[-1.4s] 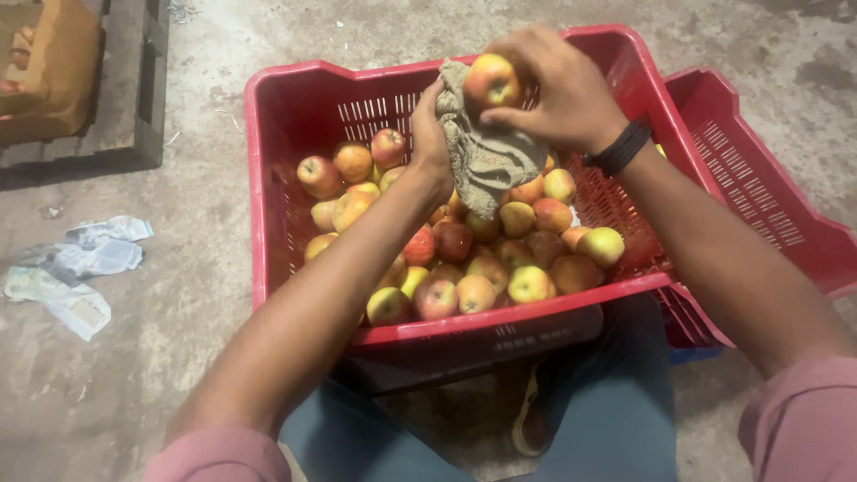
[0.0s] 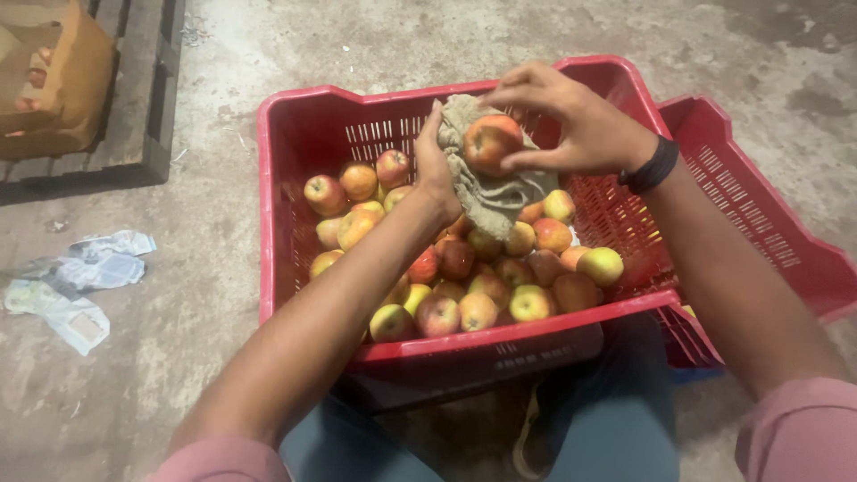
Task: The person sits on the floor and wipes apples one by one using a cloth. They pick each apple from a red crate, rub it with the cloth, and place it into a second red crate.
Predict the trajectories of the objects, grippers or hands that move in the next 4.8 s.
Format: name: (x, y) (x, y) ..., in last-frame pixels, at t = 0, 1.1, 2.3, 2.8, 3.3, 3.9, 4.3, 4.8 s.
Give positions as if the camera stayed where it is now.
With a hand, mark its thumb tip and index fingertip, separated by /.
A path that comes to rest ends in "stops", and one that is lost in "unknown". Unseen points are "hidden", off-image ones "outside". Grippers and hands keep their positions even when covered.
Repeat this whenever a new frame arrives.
red and yellow apple: (493, 143) (492, 132) (486, 125) (494, 138) (490, 141) (502, 144) (510, 125) (506, 117)
right hand: (505, 167)/(480, 106) (502, 157)/(481, 88) (492, 160)/(483, 59) (492, 161)/(477, 76) (485, 172)/(463, 98) (496, 171)/(477, 111) (495, 151)/(522, 94) (508, 145)/(502, 84)

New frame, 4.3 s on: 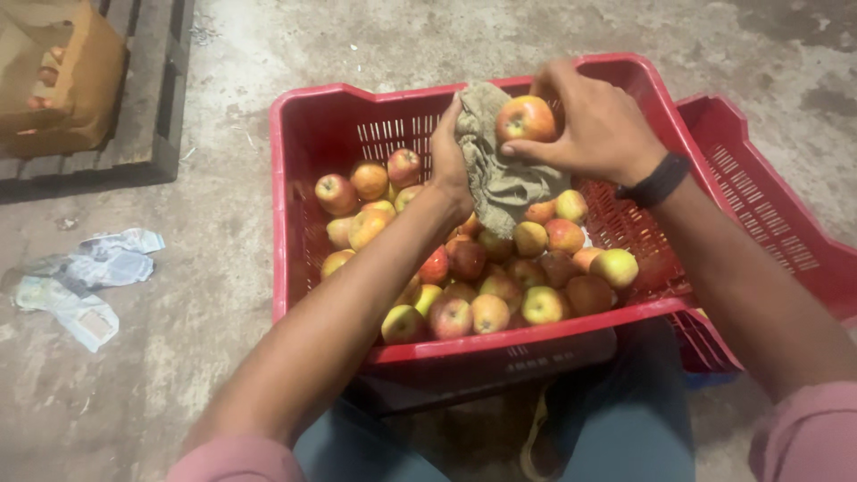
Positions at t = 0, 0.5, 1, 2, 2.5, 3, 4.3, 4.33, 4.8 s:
red and yellow apple: (525, 123) (522, 116) (559, 114) (749, 153) hidden hidden hidden hidden hidden
green apple with pink blush: hidden hidden hidden hidden hidden hidden (571, 44) (557, 55) (493, 122)
left hand: (460, 97)/(509, 95) (465, 103)/(509, 97) (459, 98)/(502, 90) (468, 100)/(507, 95) (443, 89)/(494, 83) (386, 78)/(427, 66) (390, 93)/(456, 76) (393, 93)/(462, 79) (420, 80)/(485, 79)
right hand: (510, 150)/(538, 92) (523, 144)/(518, 82) (555, 145)/(551, 82) (744, 128)/(744, 133) (755, 39)/(752, 41) (486, 217)/(491, 194) (560, 79)/(587, 10) (552, 90)/(570, 15) (507, 146)/(499, 92)

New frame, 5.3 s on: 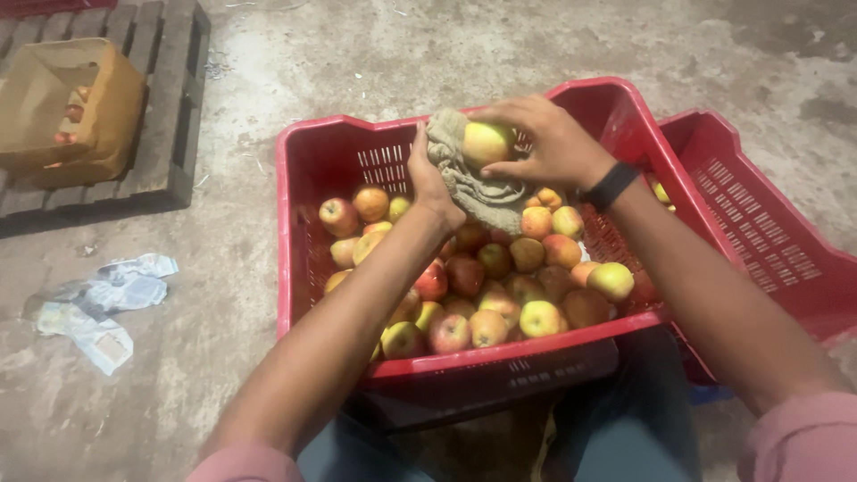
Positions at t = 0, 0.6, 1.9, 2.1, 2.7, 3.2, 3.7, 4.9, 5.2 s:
green apple with pink blush: (487, 143) (476, 136) (481, 149) (490, 159) (493, 153) (489, 148) (487, 150) (485, 144) (494, 167)
left hand: (417, 119)/(468, 112) (415, 114)/(470, 106) (422, 120)/(471, 116) (433, 120)/(481, 123) (439, 116)/(485, 119) (437, 124)/(482, 124) (438, 119)/(483, 118) (436, 130)/(483, 125) (442, 128)/(489, 129)
right hand: (484, 172)/(474, 115) (488, 148)/(478, 104) (493, 175)/(480, 123) (488, 152)/(490, 144) (488, 150)/(490, 136) (492, 159)/(492, 125) (493, 173)/(482, 124) (497, 158)/(487, 112) (492, 162)/(491, 152)

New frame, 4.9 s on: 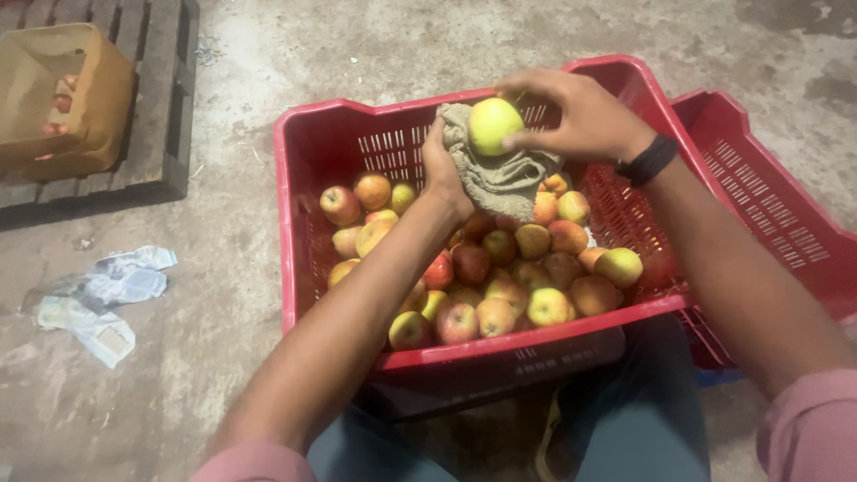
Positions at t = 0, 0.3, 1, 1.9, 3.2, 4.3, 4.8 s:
green apple with pink blush: (494, 127) (501, 152) (486, 109) (487, 148) (496, 152) (490, 132) (498, 144)
left hand: (442, 114)/(490, 108) (448, 111)/(496, 113) (429, 97)/(490, 91) (415, 119)/(474, 113) (439, 117)/(503, 118) (441, 121)/(490, 117) (456, 126)/(502, 126)
right hand: (506, 142)/(496, 93) (500, 146)/(499, 136) (488, 146)/(496, 69) (488, 142)/(489, 131) (495, 117)/(527, 152) (491, 164)/(495, 100) (494, 167)/(486, 121)

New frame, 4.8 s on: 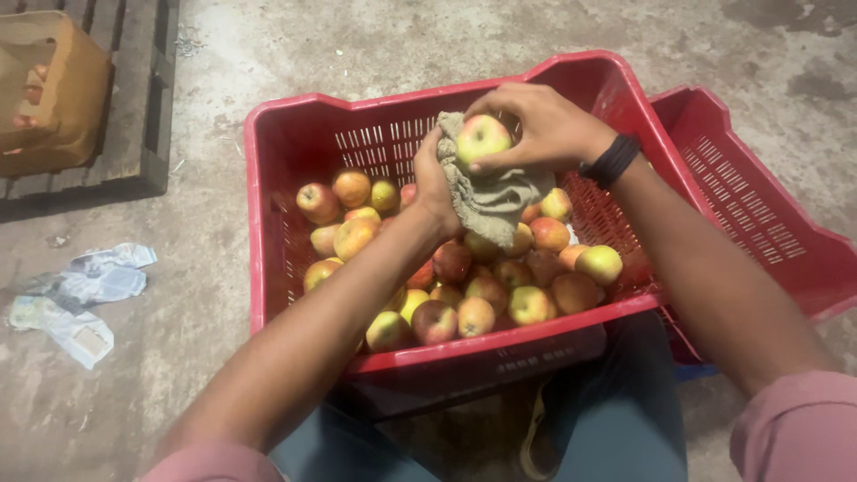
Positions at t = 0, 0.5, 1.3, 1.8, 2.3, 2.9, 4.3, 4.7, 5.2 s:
green apple with pink blush: (483, 143) (485, 155) (485, 116) (532, 78) hidden hidden hidden hidden hidden
red apple with yellow patch: hidden hidden hidden hidden hidden hidden (460, 151) (465, 135) (472, 130)
left hand: (442, 125)/(488, 125) (441, 126)/(489, 127) (428, 120)/(468, 114) (425, 114)/(467, 105) (428, 107)/(468, 104) (384, 96)/(423, 87) (394, 106)/(446, 101) (402, 109)/(450, 104) (405, 110)/(453, 106)
right hand: (479, 167)/(471, 119) (483, 169)/(466, 127) (479, 148)/(481, 90) (535, 112)/(545, 58) (720, 115)/(739, 117) (462, 276)/(436, 237) (469, 141)/(467, 127) (473, 157)/(465, 112) (479, 142)/(469, 103)

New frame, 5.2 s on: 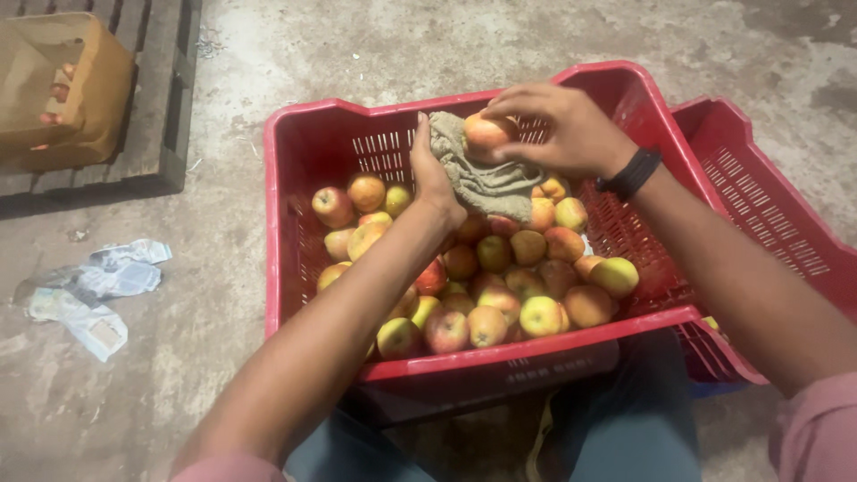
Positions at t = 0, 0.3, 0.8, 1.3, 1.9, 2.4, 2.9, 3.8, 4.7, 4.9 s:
red apple with yellow patch: (489, 135) (494, 153) (499, 152) (497, 151) (493, 153) (500, 151) (511, 109) (490, 148) stops
left hand: (421, 113)/(469, 111) (435, 117)/(484, 118) (438, 111)/(484, 112) (442, 112)/(487, 112) (442, 111)/(485, 108) (442, 115)/(487, 112) (459, 114)/(497, 117) (448, 116)/(488, 121) stops
right hand: (496, 148)/(487, 108) (492, 151)/(482, 135) (503, 180)/(485, 119) (500, 174)/(486, 117) (500, 179)/(485, 115) (502, 171)/(489, 111) (496, 150)/(518, 78) (489, 166)/(486, 113) (492, 151)/(502, 113) (495, 165)/(484, 108)

